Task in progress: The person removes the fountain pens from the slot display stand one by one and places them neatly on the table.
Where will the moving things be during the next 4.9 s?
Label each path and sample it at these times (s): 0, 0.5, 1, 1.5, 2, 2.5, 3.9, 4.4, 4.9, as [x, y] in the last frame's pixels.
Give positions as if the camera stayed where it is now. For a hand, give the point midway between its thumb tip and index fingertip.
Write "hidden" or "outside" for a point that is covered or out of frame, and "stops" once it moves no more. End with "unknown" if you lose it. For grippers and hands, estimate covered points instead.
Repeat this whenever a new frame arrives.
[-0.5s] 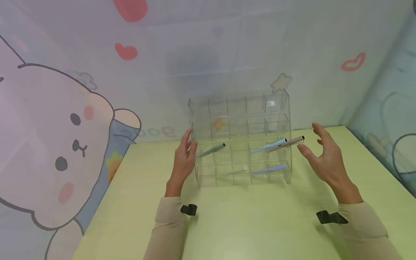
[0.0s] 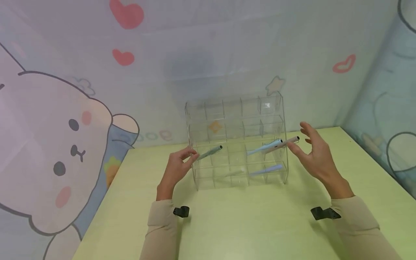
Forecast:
dusty pink fountain pen: [282, 144] [282, 144] [282, 145] [282, 144] [284, 141] [294, 134] [317, 129] [312, 136] [303, 150]
right hand: [287, 132] [281, 134] [279, 135] [281, 136] [283, 134] [293, 129] [319, 119] [312, 122] [300, 132]

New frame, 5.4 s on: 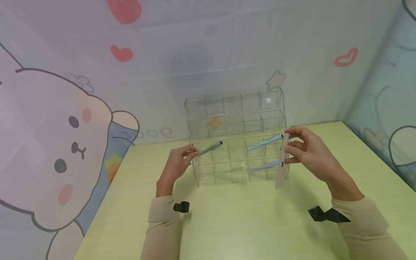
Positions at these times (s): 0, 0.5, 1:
dusty pink fountain pen: [283, 160] [265, 180] [255, 199]
right hand: [278, 140] [256, 158] [243, 174]

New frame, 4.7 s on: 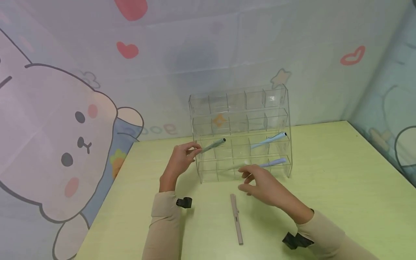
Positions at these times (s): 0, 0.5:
right hand: [236, 176] [247, 161]

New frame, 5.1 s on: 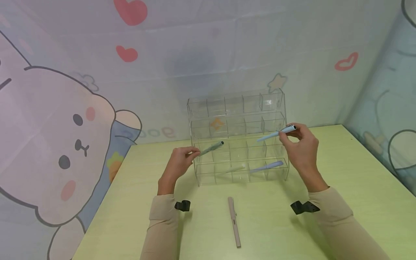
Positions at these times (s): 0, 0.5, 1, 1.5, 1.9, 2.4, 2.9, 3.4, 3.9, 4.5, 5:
light blue fountain pen: [277, 134] [280, 132] [281, 133] [281, 129] [281, 129] [286, 131] [282, 142] [272, 151] [266, 159] [263, 170] [255, 189]
right hand: [278, 129] [281, 129] [279, 129] [281, 127] [280, 128] [282, 128] [278, 133] [268, 134] [258, 139] [253, 151] [246, 167]

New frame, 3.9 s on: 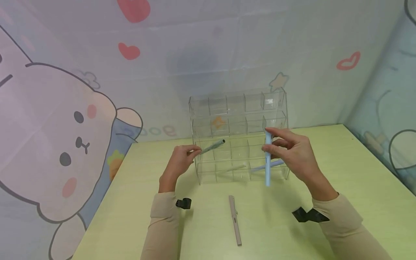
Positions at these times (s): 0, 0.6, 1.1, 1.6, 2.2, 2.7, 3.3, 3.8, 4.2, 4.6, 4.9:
light blue fountain pen: [268, 158] [265, 169] [257, 188] [249, 202] [243, 214] [240, 215] [242, 220] stops
right hand: [260, 138] [254, 150] [247, 166] [240, 180] [234, 191] [233, 193] [236, 201] [235, 199] [235, 199] [236, 197] [238, 187]

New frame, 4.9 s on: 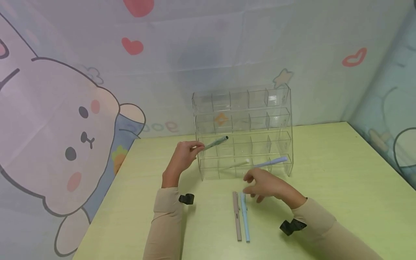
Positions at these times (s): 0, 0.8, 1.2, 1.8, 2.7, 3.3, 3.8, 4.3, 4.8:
right hand: [241, 183] [249, 163] [250, 157] [243, 146] [223, 138] [220, 136] [218, 135] [217, 136] [221, 133]

